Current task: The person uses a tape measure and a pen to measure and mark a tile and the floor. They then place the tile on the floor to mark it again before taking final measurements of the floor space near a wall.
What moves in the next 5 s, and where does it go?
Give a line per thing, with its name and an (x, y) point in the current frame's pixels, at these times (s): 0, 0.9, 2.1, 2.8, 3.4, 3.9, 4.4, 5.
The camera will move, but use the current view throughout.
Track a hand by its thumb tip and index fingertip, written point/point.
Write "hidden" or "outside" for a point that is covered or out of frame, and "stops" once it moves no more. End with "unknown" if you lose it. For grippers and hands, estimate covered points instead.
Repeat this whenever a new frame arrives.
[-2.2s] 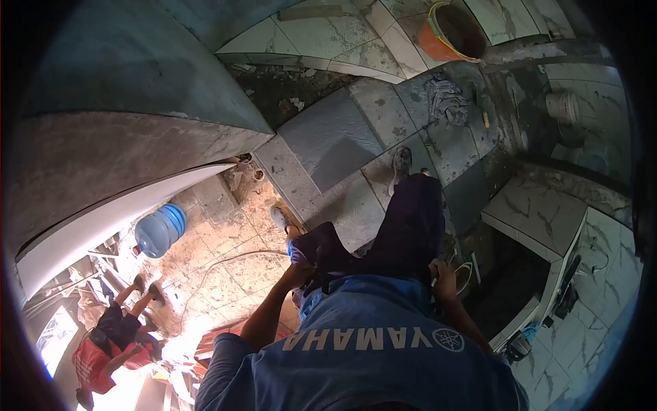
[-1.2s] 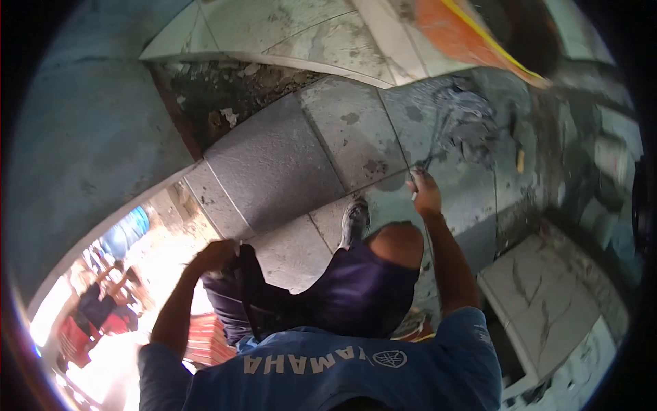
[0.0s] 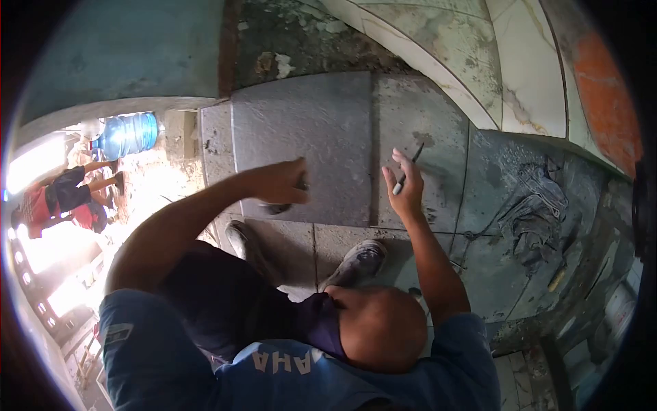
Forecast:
tape measure with yellow blade: (277, 206) (318, 179) (307, 129) (339, 109) (361, 110) (356, 133) (318, 189) (306, 150)
black pen with white end: (408, 170) (451, 242) (413, 245) (383, 235) stops
left hand: (306, 197)/(302, 176) (293, 176)/(294, 174) (294, 113)/(292, 108) (332, 95)/(329, 91) (359, 97)/(351, 89) (349, 123)/(342, 113) (298, 195)/(302, 173) (302, 141)/(309, 142)
right hand: (385, 169)/(396, 155) (439, 227)/(447, 221) (396, 236)/(405, 233) (365, 233)/(377, 226) (371, 232)/(372, 227) stops

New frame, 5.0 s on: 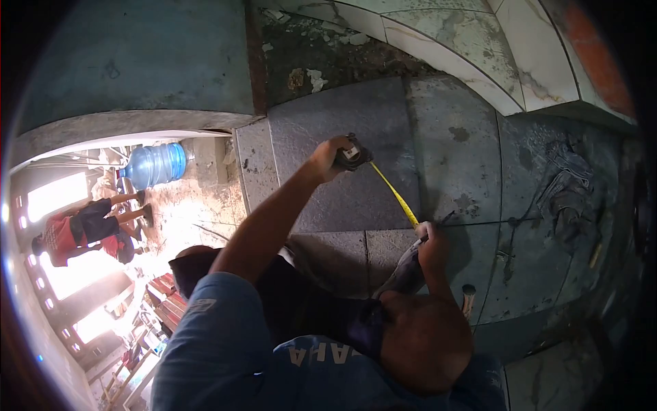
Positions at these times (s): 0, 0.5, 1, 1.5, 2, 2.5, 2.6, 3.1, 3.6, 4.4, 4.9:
tape measure with yellow blade: (353, 155) (390, 160) (404, 172) (409, 172) (403, 174) (377, 163) (377, 165) (416, 232) (414, 155) (421, 157) (420, 160)
black pen with white end: (434, 229) (435, 227) (433, 228) (434, 227) (442, 229) (453, 206) (463, 208) (458, 160) (434, 202) (438, 226) (436, 224)
left hand: (351, 144)/(357, 146) (393, 181)/(387, 134) (411, 193)/(402, 144) (416, 190)/(413, 155) (415, 190)/(400, 156) (383, 174)/(383, 159) (346, 167)/(373, 154) (433, 221)/(437, 228) (416, 158)/(431, 161) (402, 177)/(398, 172) (406, 182)/(403, 178)
right hand: (422, 230)/(424, 229) (423, 231)/(423, 228) (424, 234)/(424, 229) (421, 232)/(423, 225) (423, 228)/(430, 221) (436, 213)/(438, 209) (445, 223)/(446, 215) (448, 192)/(439, 172) (420, 195)/(427, 183) (430, 219)/(433, 225) (426, 222)/(429, 224)

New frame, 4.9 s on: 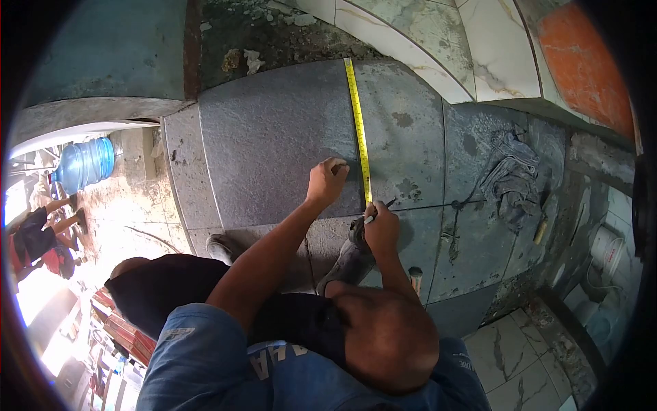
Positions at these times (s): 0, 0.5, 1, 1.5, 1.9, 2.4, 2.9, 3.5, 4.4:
black pen with white end: (380, 211) (380, 210) (374, 206) (371, 205) (372, 206) (374, 204) (374, 202) (378, 200) (392, 222)
left hand: (347, 169)/(343, 164) (353, 172)/(349, 171) (352, 171)/(348, 172) (352, 167)/(346, 167) (353, 167)/(346, 168) (354, 165)/(344, 168) (354, 166)/(345, 168) (367, 190)/(357, 190) (365, 192)/(359, 189)
right hand: (369, 209)/(372, 211) (370, 209)/(373, 210) (363, 206)/(367, 210) (360, 204)/(365, 208) (361, 204)/(366, 208) (362, 207)/(365, 208) (363, 206)/(365, 209) (361, 210)/(364, 208) (385, 213)/(396, 202)

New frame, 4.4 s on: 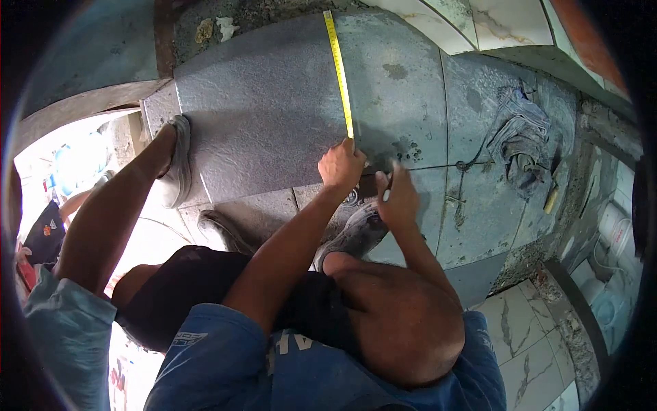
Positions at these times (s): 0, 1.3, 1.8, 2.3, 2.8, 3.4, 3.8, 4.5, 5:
tape measure with yellow blade: (345, 98) (344, 93) (343, 89) (343, 88) (343, 87) (343, 86) (341, 92) (376, 103) (426, 160)
black pen with white end: (389, 185) (356, 141) (356, 141) (355, 140) (355, 142) (354, 141) (377, 148) (423, 157) (611, 202)
left hand: (357, 152)/(350, 150) (355, 152)/(347, 152) (352, 152)/(346, 152) (353, 153)/(347, 152) (354, 154)/(348, 152) (352, 152)/(347, 152) (356, 149)/(350, 151) (360, 173)/(357, 170) (353, 169)/(354, 162)
right hand: (380, 175)/(392, 163) (346, 132)/(353, 127) (346, 131)/(352, 128) (345, 131)/(351, 128) (347, 133)/(352, 129) (346, 132)/(351, 127) (365, 134)/(370, 125) (417, 141)/(412, 133) (603, 161)/(599, 137)

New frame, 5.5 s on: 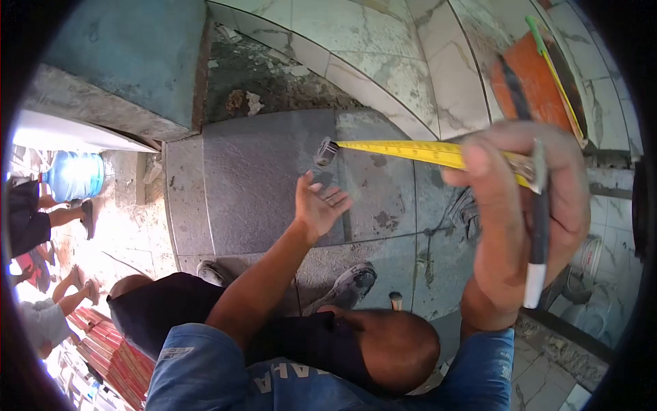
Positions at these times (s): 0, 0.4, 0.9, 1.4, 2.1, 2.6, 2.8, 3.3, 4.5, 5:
tape measure with yellow blade: (354, 147) (289, 118) (272, 91) (297, 104) (253, 81) (277, 60) (286, 44) (278, 17) (243, 95) (298, 101)
black pen with white end: (537, 195) (545, 228) (487, 253) (524, 255) (403, 255) (388, 266) (387, 269) (382, 273) (421, 258) (390, 260)
left hand: (318, 173)/(321, 177) (294, 121)/(291, 107) (269, 99)/(273, 98) (301, 102)/(299, 94) (282, 92)/(274, 80) (309, 80)/(296, 62) (315, 65)/(292, 46) (310, 38)/(278, 19) (269, 107)/(259, 86) (311, 121)/(301, 97)
right hand: (478, 156)/(494, 139) (543, 206)/(543, 198) (488, 224)/(486, 218) (524, 226)/(521, 219) (399, 236)/(391, 239) (381, 249)/(371, 252) (379, 251)/(368, 254) (378, 260)/(367, 264) (418, 236)/(406, 240) (383, 256)/(382, 253)

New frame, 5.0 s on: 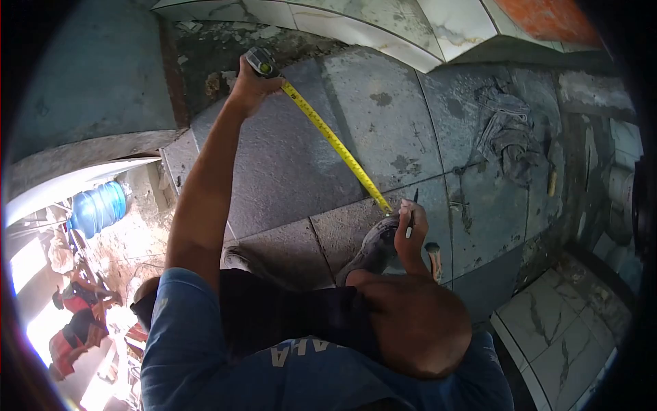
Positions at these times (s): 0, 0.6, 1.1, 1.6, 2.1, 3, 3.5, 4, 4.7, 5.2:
tape measure with yellow blade: (262, 64) (300, 57) (312, 51) (308, 50) (306, 52) (314, 58) (322, 60) stops
black pen with white end: (413, 213) (398, 210) (377, 204) (374, 203) (373, 202) (379, 151) (358, 111) stops
left hand: (283, 79)/(264, 58) (311, 76)/(302, 51) (320, 71)/(312, 48) (315, 67)/(309, 46) (314, 70)/(308, 48) (318, 71)/(311, 41) (319, 72)/(317, 40) stops
right hand: (404, 209)/(403, 205) (385, 212)/(392, 201) (364, 208)/(373, 196) (361, 203)/(370, 195) (361, 202)/(369, 196) (368, 142)/(369, 133) (343, 106)/(345, 104) stops

